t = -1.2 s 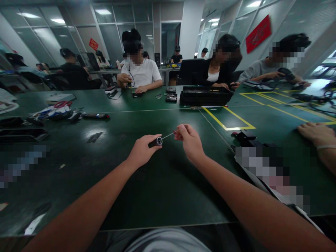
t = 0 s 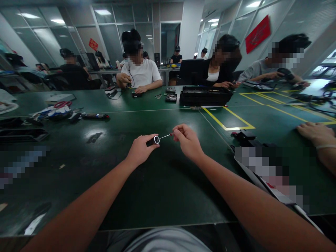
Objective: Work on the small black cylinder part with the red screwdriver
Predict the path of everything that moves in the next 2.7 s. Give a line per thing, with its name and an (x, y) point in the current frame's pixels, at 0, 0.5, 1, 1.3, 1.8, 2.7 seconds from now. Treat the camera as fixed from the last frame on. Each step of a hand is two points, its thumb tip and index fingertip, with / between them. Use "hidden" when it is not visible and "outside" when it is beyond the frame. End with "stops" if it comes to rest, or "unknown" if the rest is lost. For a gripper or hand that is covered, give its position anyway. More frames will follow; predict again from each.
right hand: (174, 129)/(172, 132) (174, 129)/(171, 131) (179, 126)/(176, 129) (182, 125)/(179, 130) (176, 128)/(174, 131) (180, 126)/(178, 128)

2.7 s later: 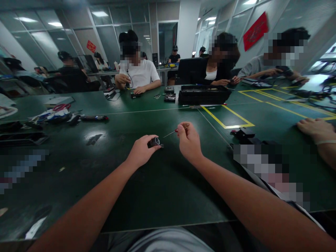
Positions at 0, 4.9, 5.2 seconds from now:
small black cylinder with silver rim: (154, 142) (40, 162) (100, 137)
left hand: (158, 146)/(158, 137) (40, 154)/(43, 149) (101, 133)/(101, 122)

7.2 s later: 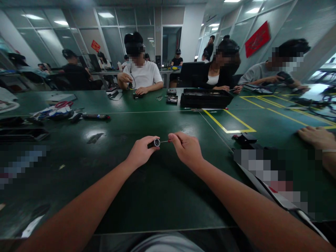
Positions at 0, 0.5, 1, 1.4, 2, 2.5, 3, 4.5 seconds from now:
red screwdriver: (169, 141) (168, 141) (169, 140) (169, 140) (171, 140) (173, 138) (180, 134) (179, 135)
right hand: (170, 134)/(168, 141) (169, 138)/(165, 141) (170, 138)/(166, 139) (171, 138)/(166, 138) (172, 133)/(167, 134) (175, 131)/(171, 133) (186, 124)/(182, 131) (183, 125)/(181, 132)

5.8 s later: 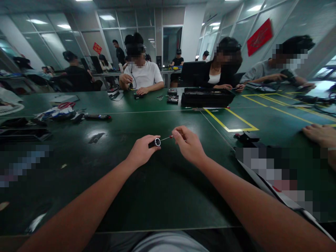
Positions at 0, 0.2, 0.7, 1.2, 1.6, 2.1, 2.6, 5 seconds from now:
small black cylinder with silver rim: (155, 143) (156, 144) (154, 142) (154, 142) (158, 142) (163, 142) (168, 143) hidden
red screwdriver: (172, 137) (174, 137) (172, 134) (179, 133) (184, 126) (185, 125) (182, 126) (179, 131)
small round black insert cap: hidden hidden hidden (171, 147) (171, 147) (179, 142) hidden hidden
left hand: (159, 147)/(161, 137) (160, 148)/(163, 138) (159, 146)/(161, 136) (158, 146)/(160, 136) (162, 145)/(163, 139) (180, 145)/(180, 138) (173, 146)/(172, 146) unknown
right hand: (173, 132)/(172, 135) (177, 130)/(174, 133) (176, 129)/(175, 129) (184, 125)/(182, 130) (190, 122)/(187, 124) (191, 122)/(188, 123) (189, 121)/(186, 124) (184, 125)/(181, 128)

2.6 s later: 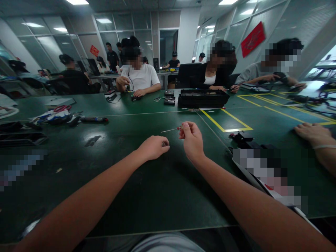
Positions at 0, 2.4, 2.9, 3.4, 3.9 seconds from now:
small black cylinder with silver rim: (164, 144) hidden (11, 177) (125, 133) (150, 145)
red screwdriver: (177, 128) (175, 132) (174, 133) (174, 131) (171, 134)
right hand: (184, 123)/(181, 126) (179, 126)/(177, 129) (178, 127)/(176, 130) stops

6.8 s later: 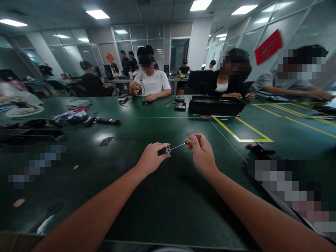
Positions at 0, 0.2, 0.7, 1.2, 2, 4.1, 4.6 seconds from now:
small black cylinder with silver rim: (165, 150) (166, 152) (166, 151) (164, 144) (167, 152) (24, 176) hidden
left hand: (169, 155)/(171, 145) (170, 156)/(172, 147) (172, 156)/(172, 147) (167, 148)/(167, 138) (172, 157)/(170, 154) (30, 170)/(29, 167) unknown

